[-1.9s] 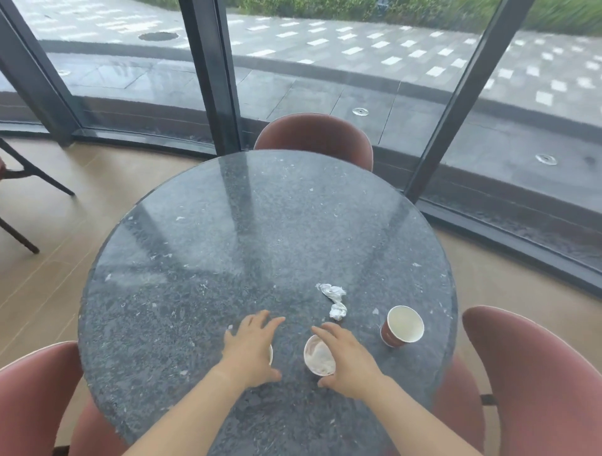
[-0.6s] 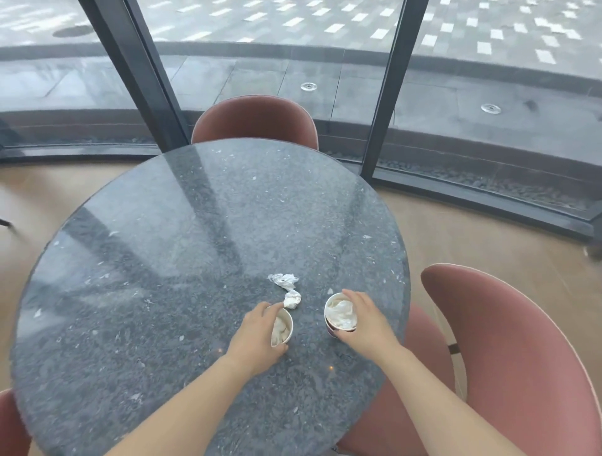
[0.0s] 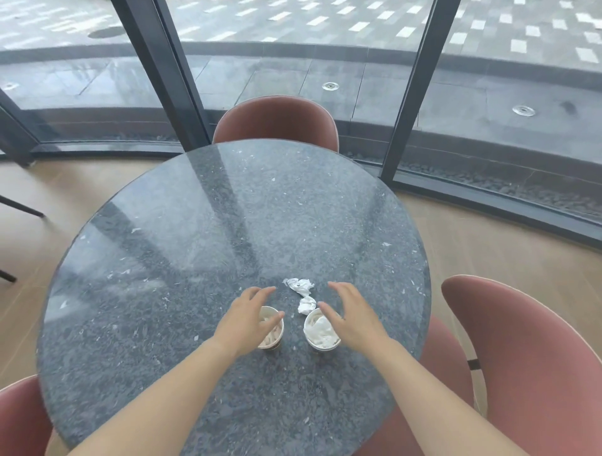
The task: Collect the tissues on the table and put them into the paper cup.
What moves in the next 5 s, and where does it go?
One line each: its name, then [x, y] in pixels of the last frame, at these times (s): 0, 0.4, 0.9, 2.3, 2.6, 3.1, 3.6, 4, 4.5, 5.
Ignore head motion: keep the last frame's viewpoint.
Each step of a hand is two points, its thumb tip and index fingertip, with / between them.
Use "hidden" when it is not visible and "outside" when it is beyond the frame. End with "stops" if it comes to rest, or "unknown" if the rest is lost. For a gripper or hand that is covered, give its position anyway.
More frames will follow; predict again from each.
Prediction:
red paper cup stack with tissues: [271, 329] [271, 329] [271, 329] [271, 329] [271, 329] [271, 329] [271, 329] [271, 329] [266, 329] [285, 328]
red paper cup stack with tissues: [322, 330] [322, 330] [322, 330] [322, 330] [322, 330] [322, 330] [322, 330] [322, 330] [307, 331] [317, 329]
crumpled white tissue: [299, 286] [299, 286] [301, 291] [254, 327] [260, 335] [264, 335] [263, 331] [264, 330] hidden hidden
small white tissue wad: [307, 305] [307, 305] [306, 306] [270, 318] [270, 325] [270, 322] [273, 325] hidden hidden hidden
left hand: [282, 311]/[274, 285] [284, 281]/[283, 271] [296, 287]/[300, 282] [249, 335]/[249, 315] [244, 336]/[263, 317] [253, 329]/[267, 321] [260, 329]/[264, 316] [259, 329]/[263, 328] [270, 347]/[270, 310] [290, 345]/[282, 314]
right hand: [318, 303]/[328, 281] [322, 284]/[321, 275] [307, 307]/[308, 296] [266, 320]/[265, 310] [283, 332]/[269, 320] [284, 333]/[268, 321] [283, 327]/[273, 318] [281, 341]/[276, 343] [291, 335]/[285, 314] [320, 344]/[309, 318]

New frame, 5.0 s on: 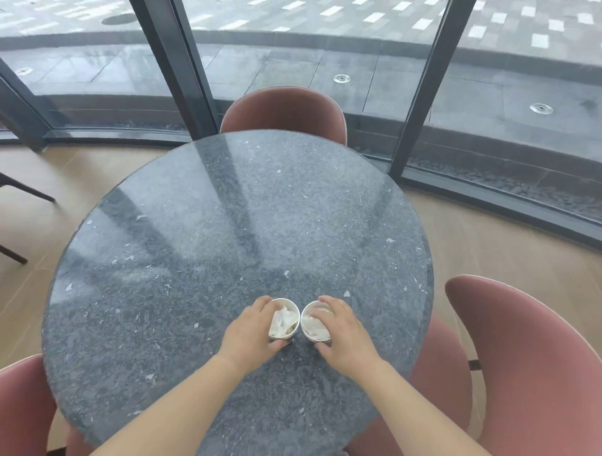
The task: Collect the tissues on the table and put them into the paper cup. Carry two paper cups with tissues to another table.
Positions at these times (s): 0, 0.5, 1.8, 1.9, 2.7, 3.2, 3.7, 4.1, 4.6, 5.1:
left hand: [288, 337]/[281, 305] [272, 333]/[283, 329] unknown
right hand: [318, 337]/[308, 311] [335, 343]/[327, 340] unknown

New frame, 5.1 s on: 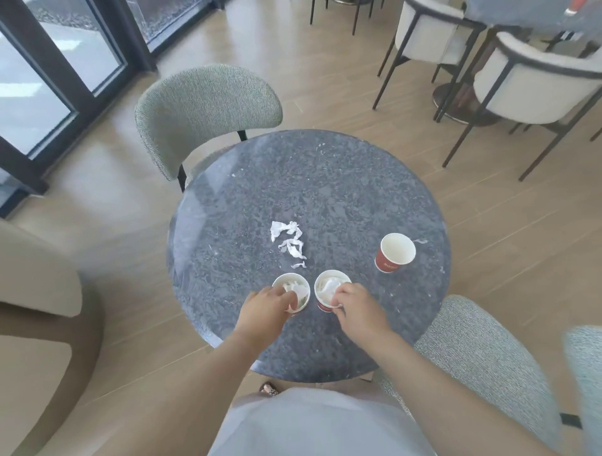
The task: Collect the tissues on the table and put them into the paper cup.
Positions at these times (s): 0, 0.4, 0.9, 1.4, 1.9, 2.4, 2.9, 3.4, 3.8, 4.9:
red paper cup stack with tissues: [293, 292] [300, 279] [296, 282] stops
crumpled white tissue: [284, 229] [284, 229] [284, 229] [287, 229] [283, 233] [299, 236] [299, 253] [298, 273] [292, 284] [293, 276]
twisted white tissue scrap: [293, 248] [293, 248] [293, 248] [292, 248] [301, 240] [316, 242] [321, 249] [314, 251] [298, 261] [300, 263]
left hand: [286, 307]/[293, 302] [308, 275]/[297, 271] [284, 230]/[281, 230] [279, 234]/[284, 221] [276, 234]/[278, 228] [294, 243]/[293, 243] [294, 260]/[293, 259] [296, 275]/[294, 258] [287, 284]/[291, 269] [292, 283]/[289, 262]
right hand: [335, 304]/[334, 303] [336, 282]/[329, 275] [309, 237]/[303, 226] [299, 253]/[290, 239] [312, 236]/[306, 238] [322, 241]/[320, 240] [331, 248]/[328, 249] [324, 251]/[322, 251] [303, 277]/[293, 278] [310, 277]/[311, 283]

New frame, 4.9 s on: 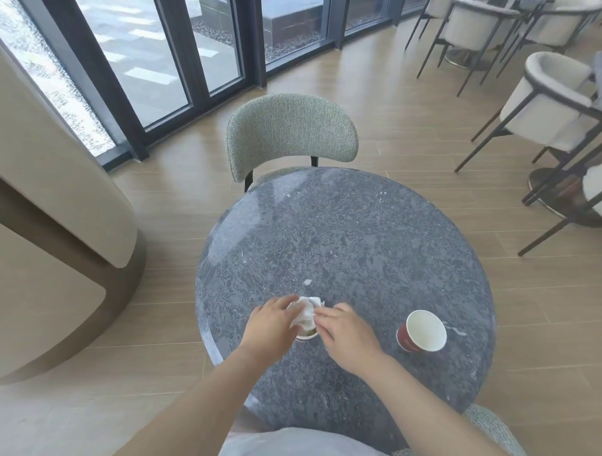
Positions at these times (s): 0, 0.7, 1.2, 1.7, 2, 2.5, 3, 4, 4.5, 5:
red paper cup stack with tissues: [306, 322] [308, 305] [300, 290] [298, 275] [301, 262] [301, 256] [309, 263] [314, 275] stops
twisted white tissue scrap: [315, 304] [318, 302] [319, 296] [320, 296] [320, 296] [323, 299] [342, 279] [337, 284] [342, 291] [348, 292]
left hand: [299, 321]/[305, 298] [303, 315]/[298, 297] [313, 299]/[303, 262] [306, 283]/[291, 252] [308, 268]/[293, 240] [309, 261]/[295, 233] [321, 273]/[300, 242] [314, 272]/[302, 256] [318, 270]/[316, 255] [325, 277]/[322, 277]
right hand: [319, 322]/[317, 328] [322, 303]/[312, 294] [322, 288]/[310, 275] [331, 289]/[321, 276] [331, 288]/[322, 278] [322, 301]/[319, 295] [341, 282]/[337, 280] [337, 286]/[334, 282] [340, 294]/[337, 290] [346, 295]/[342, 292]

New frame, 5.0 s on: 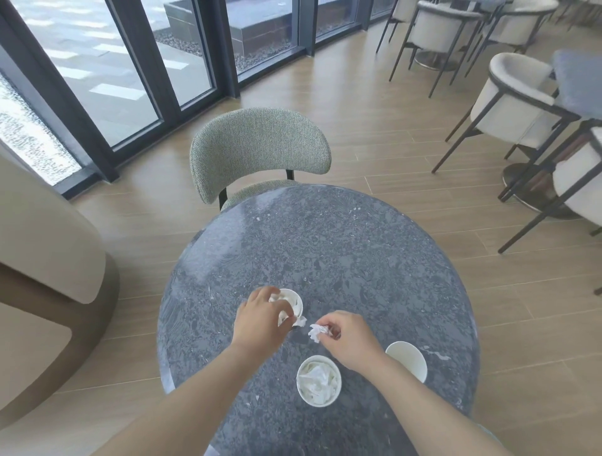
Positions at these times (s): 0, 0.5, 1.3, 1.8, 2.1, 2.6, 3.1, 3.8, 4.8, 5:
red paper cup stack with tissues: [319, 381] [319, 381] [319, 381] [314, 380] [319, 376] [408, 338] [402, 367] [338, 318] stops
twisted white tissue scrap: [319, 332] [330, 362] [320, 379] hidden hidden hidden hidden hidden hidden hidden
left hand: [294, 315]/[292, 315] [310, 366]/[315, 365] [294, 388]/[319, 370] [295, 386]/[316, 367] [305, 375]/[317, 360] [384, 352]/[395, 342] [367, 369]/[393, 348] [290, 326]/[295, 306] [280, 346]/[279, 320] [275, 347]/[281, 326]
right hand: [318, 334]/[314, 330] [333, 366]/[329, 358] [328, 382]/[319, 373] [319, 401]/[316, 374] [328, 379]/[323, 369] [410, 367]/[407, 363] [411, 385]/[404, 379] [340, 333]/[340, 311] [336, 338]/[325, 309] [339, 335]/[322, 309]

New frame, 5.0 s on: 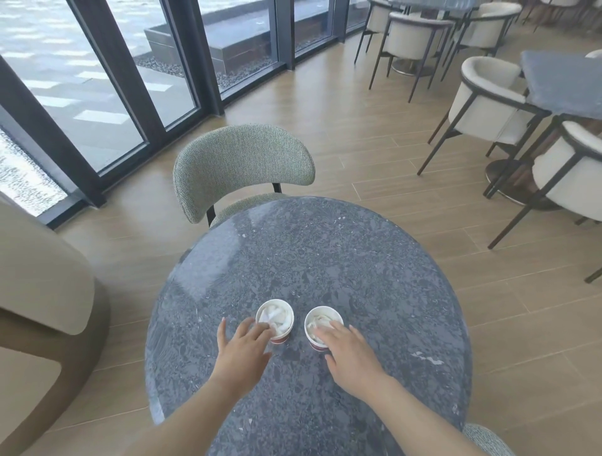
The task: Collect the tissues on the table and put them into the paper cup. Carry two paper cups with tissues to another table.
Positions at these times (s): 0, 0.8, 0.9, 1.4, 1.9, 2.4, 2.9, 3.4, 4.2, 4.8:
red paper cup stack with tissues: [276, 321] [278, 343] [275, 355] outside outside hidden hidden hidden hidden outside
red paper cup stack with tissues: [323, 328] [312, 354] [314, 367] outside outside hidden hidden hidden hidden outside
left hand: [265, 366]/[269, 345] [271, 354]/[278, 350] [266, 368]/[275, 362] outside outside unknown
right hand: [328, 349]/[310, 324] [316, 356]/[309, 345] [319, 370]/[311, 356] outside outside unknown

